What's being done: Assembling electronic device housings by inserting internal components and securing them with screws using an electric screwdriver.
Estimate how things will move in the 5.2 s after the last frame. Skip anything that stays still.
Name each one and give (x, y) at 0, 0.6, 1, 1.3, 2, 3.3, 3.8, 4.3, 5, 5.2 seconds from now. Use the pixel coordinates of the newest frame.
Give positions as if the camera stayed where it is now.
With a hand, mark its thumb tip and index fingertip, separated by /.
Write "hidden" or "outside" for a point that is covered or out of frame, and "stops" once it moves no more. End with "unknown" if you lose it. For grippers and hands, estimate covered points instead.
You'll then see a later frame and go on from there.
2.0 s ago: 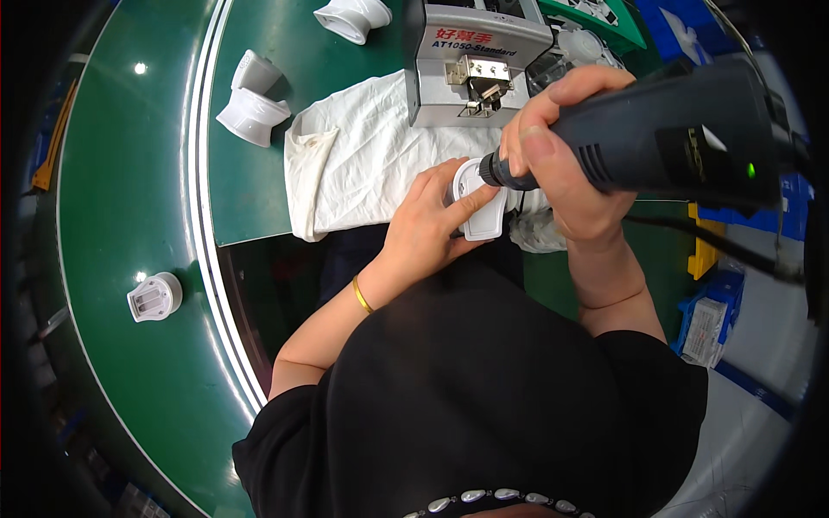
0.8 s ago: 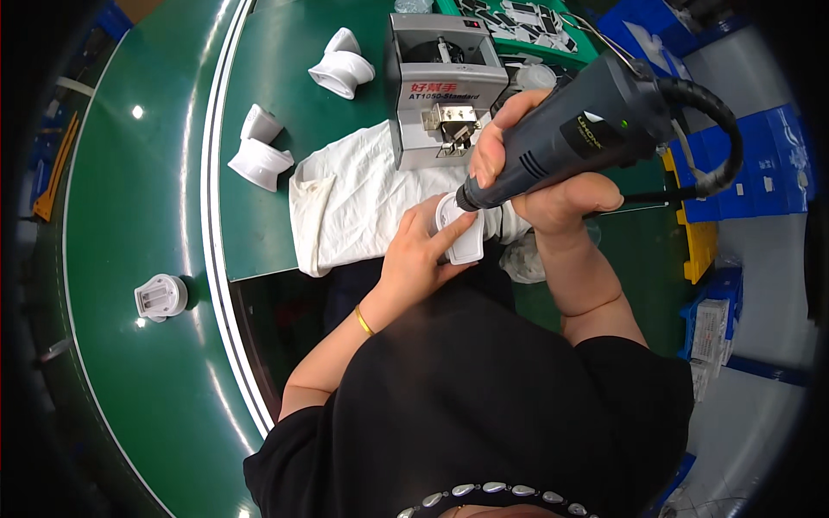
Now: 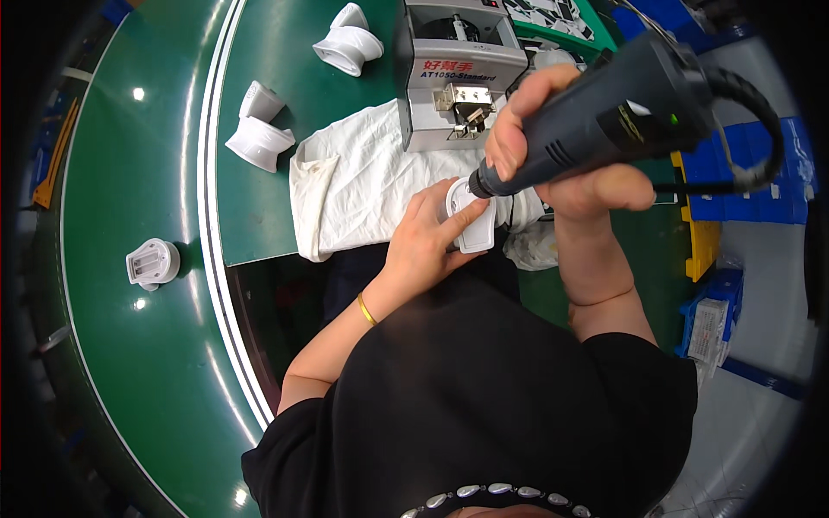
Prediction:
dark grey electric screwdriver: (596, 122) (594, 121) (601, 116) (653, 129) (604, 134) (613, 129) stops
white plastic device housing: (470, 215) (469, 214) (468, 216) (467, 214) (468, 195) (169, 96) (183, 57) stops
white plastic device housing: (153, 263) (153, 263) (153, 263) (153, 263) (153, 263) (153, 263) (154, 198) (158, 168) (179, 158) (359, 130)
white plastic battery cover: hidden hidden hidden hidden hidden hidden hidden hidden (595, 87) (575, 102)
left hand: (469, 249)/(487, 201) (466, 251)/(486, 202) (466, 251)/(484, 202) (469, 249)/(453, 182) (481, 243)/(428, 150) (188, 103)/(173, 115) (166, 121)/(119, 130) (162, 206)/(140, 191) (173, 180)/(147, 158) (361, 187)/(288, 102)
right hand: (671, 208)/(507, 90) (622, 182)/(511, 84) (581, 129)/(542, 71) (676, 96)/(661, 94) (607, 109)/(615, 114) (427, 222)/(407, 190) (453, 218)/(437, 193) (542, 115)/(541, 107) (593, 92)/(594, 75) (588, 106)/(593, 80)

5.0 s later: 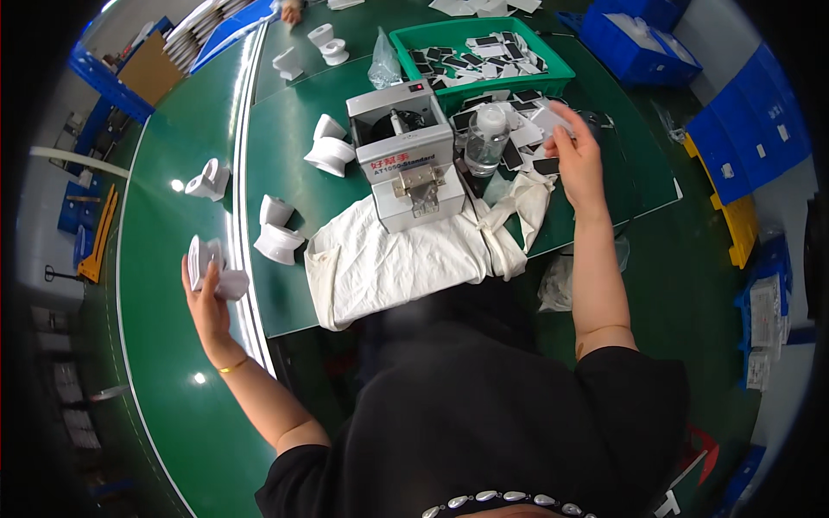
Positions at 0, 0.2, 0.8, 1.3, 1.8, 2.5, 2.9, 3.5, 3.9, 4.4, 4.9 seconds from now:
white plastic device housing: (212, 269) (303, 247) (405, 255) (407, 256) (410, 259) (412, 260) (414, 259) (397, 265) (381, 271) (358, 272) (275, 308)
white plastic battery cover: (552, 122) (513, 153) (421, 261) (425, 259) (430, 268) (424, 273) (424, 271) (513, 219) (505, 235) (477, 249) (484, 243)
left hand: (219, 268)/(197, 250) (345, 271)/(284, 215) (431, 282)/(384, 218) (435, 285)/(388, 218) (435, 284)/(384, 224) (437, 288)/(392, 222) (445, 291)/(390, 222) (433, 289)/(355, 247) (409, 276)/(341, 287) (400, 298)/(326, 241) (308, 322)/(251, 290)
right hand: (550, 127)/(549, 109) (520, 154)/(520, 126) (415, 258)/(409, 238) (422, 247)/(417, 232) (430, 258)/(423, 239) (419, 263)/(411, 246) (415, 259)/(407, 242) (505, 183)/(488, 169) (490, 209)/(478, 198) (480, 220)/(482, 211) (437, 250)/(438, 244)

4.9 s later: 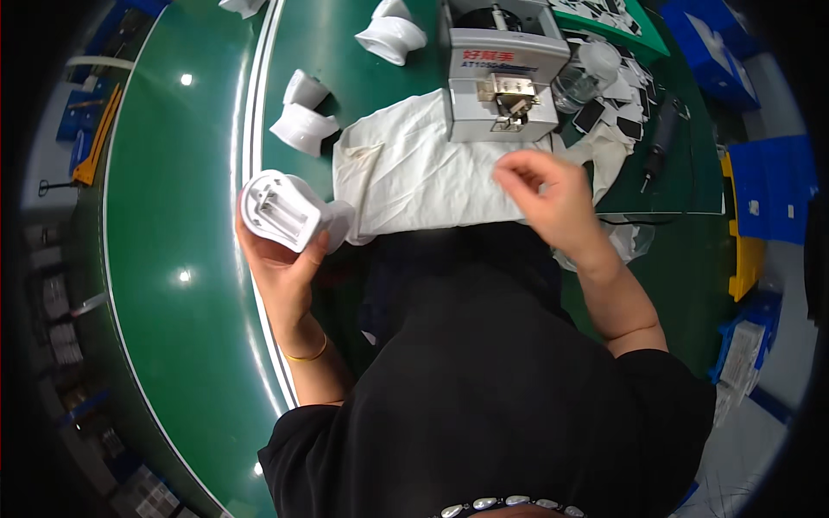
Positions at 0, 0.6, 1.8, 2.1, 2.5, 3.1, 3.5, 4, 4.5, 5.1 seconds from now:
white plastic device housing: (290, 212) (346, 230) (283, 222) (291, 226) (296, 227) (294, 224) (294, 228) (290, 230) stops
black utility knife: hidden hidden (388, 199) (374, 207) (376, 215) (371, 214) (371, 214) (367, 214) stops
left hand: (326, 234)/(255, 186) (377, 251)/(311, 208) (358, 240)/(288, 212) (361, 242)/(287, 216) (361, 233)/(299, 209) (357, 228)/(302, 205) (356, 230)/(297, 209) (353, 230)/(295, 216) (348, 225)/(294, 215) (345, 220)/(294, 215)
right hand: (503, 174)/(504, 168) (559, 113)/(561, 94) (406, 200)/(410, 190) (406, 205)/(371, 196) (410, 215)/(375, 206) (408, 210)/(372, 204) (408, 209)/(370, 204) (405, 209)/(366, 204) (402, 211)/(363, 203) (402, 206)/(360, 198)

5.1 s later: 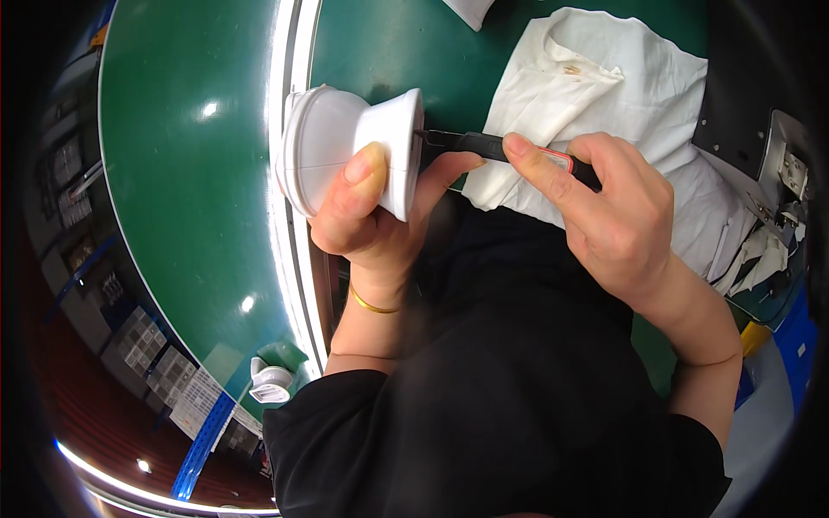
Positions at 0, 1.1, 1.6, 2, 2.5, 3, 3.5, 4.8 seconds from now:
white plastic device housing: (351, 152) (357, 113) (365, 106) (357, 93) (372, 90) (411, 135) (408, 121) (425, 134)
black utility knife: (508, 150) (508, 150) (512, 148) (502, 142) (520, 143) (563, 199) (548, 178) (557, 183)
left hand: (473, 160)/(375, 141) (473, 166)/(366, 94) (476, 163)/(375, 85) (459, 158)/(357, 66) (459, 163)/(367, 56) (486, 213)/(411, 113) (486, 199)/(404, 108) (485, 202)/(418, 131)
right hand: (570, 174)/(521, 137) (567, 172)/(520, 144) (571, 173)/(524, 140) (565, 163)/(518, 135) (577, 162)/(539, 136) (599, 219)/(585, 189) (585, 202)/(568, 168) (594, 202)/(571, 177)

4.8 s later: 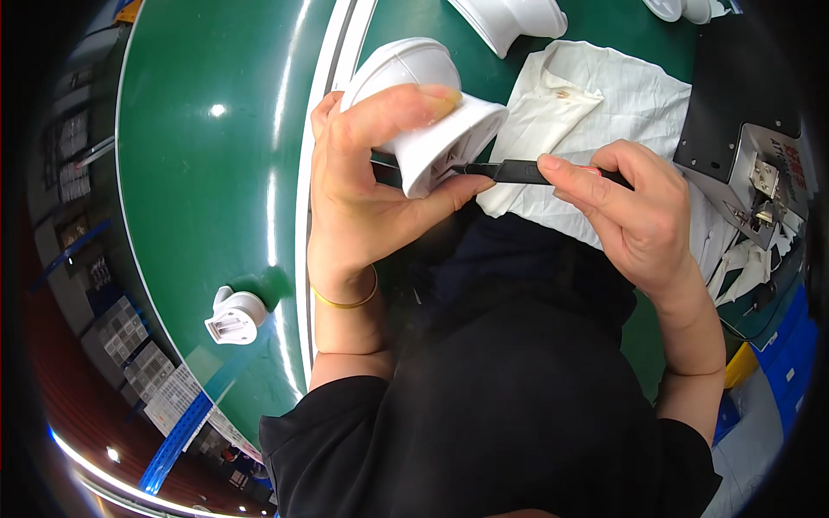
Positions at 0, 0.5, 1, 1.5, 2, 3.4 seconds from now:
white plastic device housing: (422, 114) (426, 128) (408, 109) (390, 88) (407, 88) (410, 89)
black utility knife: (539, 172) (545, 184) (558, 167) (525, 155) stops
left hand: (472, 189)/(416, 99) (470, 202)/(424, 116) (475, 195)/(386, 95) (461, 165)/(390, 73) (463, 161)/(415, 63) (473, 160)/(425, 67)
right hand: (575, 194)/(550, 163) (585, 196)/(555, 177) (598, 183)/(569, 161) (554, 185)/(542, 147) (554, 179)/(542, 141) (554, 177)/(541, 141)

